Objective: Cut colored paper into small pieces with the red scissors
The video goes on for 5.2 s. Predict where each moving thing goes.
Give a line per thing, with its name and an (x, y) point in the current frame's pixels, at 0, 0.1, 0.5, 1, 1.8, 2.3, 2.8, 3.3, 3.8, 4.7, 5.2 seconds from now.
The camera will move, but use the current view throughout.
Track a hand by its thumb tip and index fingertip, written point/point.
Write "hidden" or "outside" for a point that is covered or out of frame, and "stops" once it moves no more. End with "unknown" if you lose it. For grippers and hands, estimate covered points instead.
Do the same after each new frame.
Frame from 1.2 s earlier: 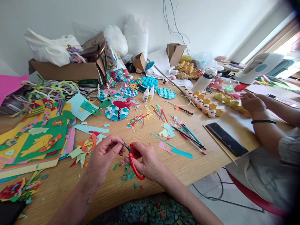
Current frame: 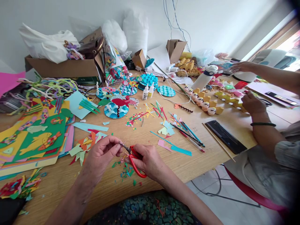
red-handled scissors: (133, 158) (133, 158) (134, 159) (134, 161) (135, 161) (133, 161) (133, 160) (135, 154) (132, 148) (129, 153) (130, 160)
tiny pinkish paper piece: (120, 144) (121, 144) (122, 145) (122, 148) (120, 147) (121, 149) (119, 147) (120, 149) (124, 150) (120, 148) (118, 146)
left hand: (120, 145)/(121, 145) (120, 145)/(121, 144) (121, 146)/(122, 147) (122, 149)/(125, 149) (120, 148)/(120, 149) (121, 149)/(121, 149) (120, 148)/(119, 149) (120, 148)/(119, 150) (124, 151)/(124, 153) (120, 148)/(121, 154) (117, 148)/(119, 149)
right hand: (123, 159)/(137, 161) (124, 159)/(138, 161) (125, 161)/(137, 162) (125, 163)/(138, 162) (125, 163)/(139, 163) (123, 165)/(136, 163) (124, 164)/(138, 163) (125, 159)/(134, 158) (125, 151)/(128, 150) (123, 155)/(131, 155) (121, 162)/(132, 160)

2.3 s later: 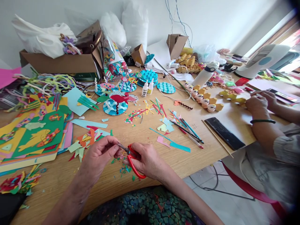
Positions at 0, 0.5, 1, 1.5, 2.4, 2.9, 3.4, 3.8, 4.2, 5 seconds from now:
red-handled scissors: (132, 157) (132, 156) (134, 150) (131, 144) (128, 150) (128, 156) (129, 156) (130, 158) (130, 158) (132, 160)
left hand: (120, 146)/(119, 146) (118, 144)/(117, 145) (119, 144)/(118, 147) (123, 147)/(122, 149) (119, 144)/(120, 150) (116, 144)/(118, 146) (117, 144)/(120, 146) (116, 145)/(118, 145) (115, 146)/(117, 146) (113, 146)/(115, 147)
right hand: (122, 161)/(135, 159) (123, 160)/(137, 159) (123, 155)/(133, 154) (123, 147)/(127, 146) (122, 151)/(129, 152) (120, 158)/(131, 156) (120, 159)/(134, 159) (121, 159)/(135, 159) (121, 160)/(135, 161) (122, 162)/(135, 163)

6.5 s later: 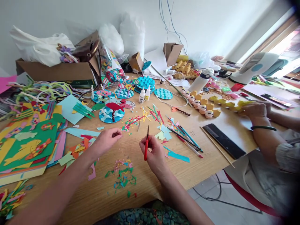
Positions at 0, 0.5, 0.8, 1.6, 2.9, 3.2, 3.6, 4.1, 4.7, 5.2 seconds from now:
left hand: (122, 135)/(121, 139) (124, 127)/(123, 129) (122, 126)/(124, 128) (129, 130)/(129, 133) (129, 131)/(130, 135) (129, 133)/(130, 136) (128, 130)/(129, 133) (128, 132)/(129, 135) (124, 124)/(125, 127) (126, 135)/(129, 137)

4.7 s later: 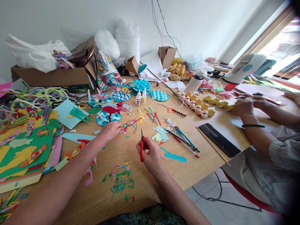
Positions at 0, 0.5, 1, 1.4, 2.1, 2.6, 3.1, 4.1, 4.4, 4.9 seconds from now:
red-handled scissors: (142, 146) (143, 145) (143, 145) (142, 146) (131, 138) (150, 131) (144, 132) (124, 149) (122, 152) (123, 174)
small green paper strip: hidden hidden hidden (103, 146) (103, 146) (102, 146) (100, 145) (111, 156) (107, 161) (103, 154)
left hand: (121, 127)/(122, 130) (123, 137)/(126, 140) (125, 135)/(131, 133) (99, 128)/(103, 126) (101, 149)/(105, 144) (101, 147)/(103, 146) (103, 146)/(105, 144) (108, 154)/(110, 153) (112, 161)/(112, 163) (106, 156)/(106, 156)
right hand: (138, 145)/(140, 148) (139, 144)/(141, 147) (139, 144)/(141, 147) (137, 146)/(139, 148) (128, 137)/(130, 140) (142, 130)/(144, 132) (139, 131)/(141, 133) (112, 158)/(119, 153) (109, 160)/(117, 156) (112, 172)/(121, 179)

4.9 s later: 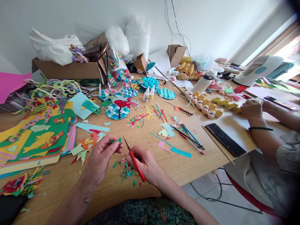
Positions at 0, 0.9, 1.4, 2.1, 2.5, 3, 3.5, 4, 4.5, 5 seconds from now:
red-handled scissors: (134, 160) (134, 160) (137, 141) (135, 162) (134, 164) (134, 165) (134, 164) (142, 153) (133, 144) (136, 141)
small green paper strip: (119, 141) (122, 142) (126, 147) (120, 143) (121, 144) (121, 146) (121, 147) (121, 148) (126, 150) (123, 142)
left hand: (121, 142)/(121, 143) (124, 144)/(124, 144) (127, 148)/(129, 151) (120, 144)/(122, 148) (121, 146)/(123, 150) (122, 148)/(123, 152) (122, 148)/(123, 152) (123, 150)/(121, 151) (126, 150)/(127, 152) (126, 145)/(123, 151)
right hand: (125, 157)/(132, 164) (124, 157)/(129, 165) (127, 145)/(132, 143) (126, 161)/(136, 166) (125, 164)/(135, 168) (124, 164)/(135, 169) (126, 163)/(137, 168) (130, 156)/(138, 159) (127, 149)/(132, 149) (124, 145)/(130, 144)

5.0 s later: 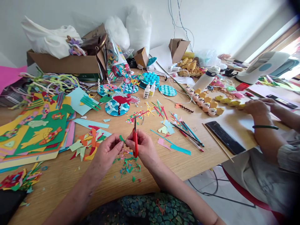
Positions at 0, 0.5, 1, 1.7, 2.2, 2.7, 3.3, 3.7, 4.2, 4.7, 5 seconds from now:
red-handled scissors: (135, 137) (133, 161) (132, 159) (131, 159) (139, 162) (135, 137) (139, 135) (136, 138) (136, 159) stops
small green paper strip: (122, 139) (114, 134) (116, 135) (116, 136) (114, 137) (126, 146) (126, 144) (124, 143) (119, 140) (121, 143) (123, 143)
left hand: (125, 142)/(122, 147) (117, 138)/(117, 140) (120, 139)/(119, 142) (120, 140)/(120, 143) (116, 140)/(115, 144) (126, 150)/(123, 155) (125, 144)/(126, 149) (125, 145)/(125, 148) (116, 142)/(115, 145) (119, 146)/(118, 148) (120, 146)/(119, 148)
right hand: (124, 141)/(130, 140) (124, 159)/(133, 166) (121, 156)/(130, 165) (122, 159)/(133, 163) (129, 162)/(137, 166) (123, 145)/(130, 141) (127, 139)/(133, 137) (125, 140)/(131, 139) (127, 160)/(138, 161) (124, 162)/(135, 163) (125, 161)/(135, 163)

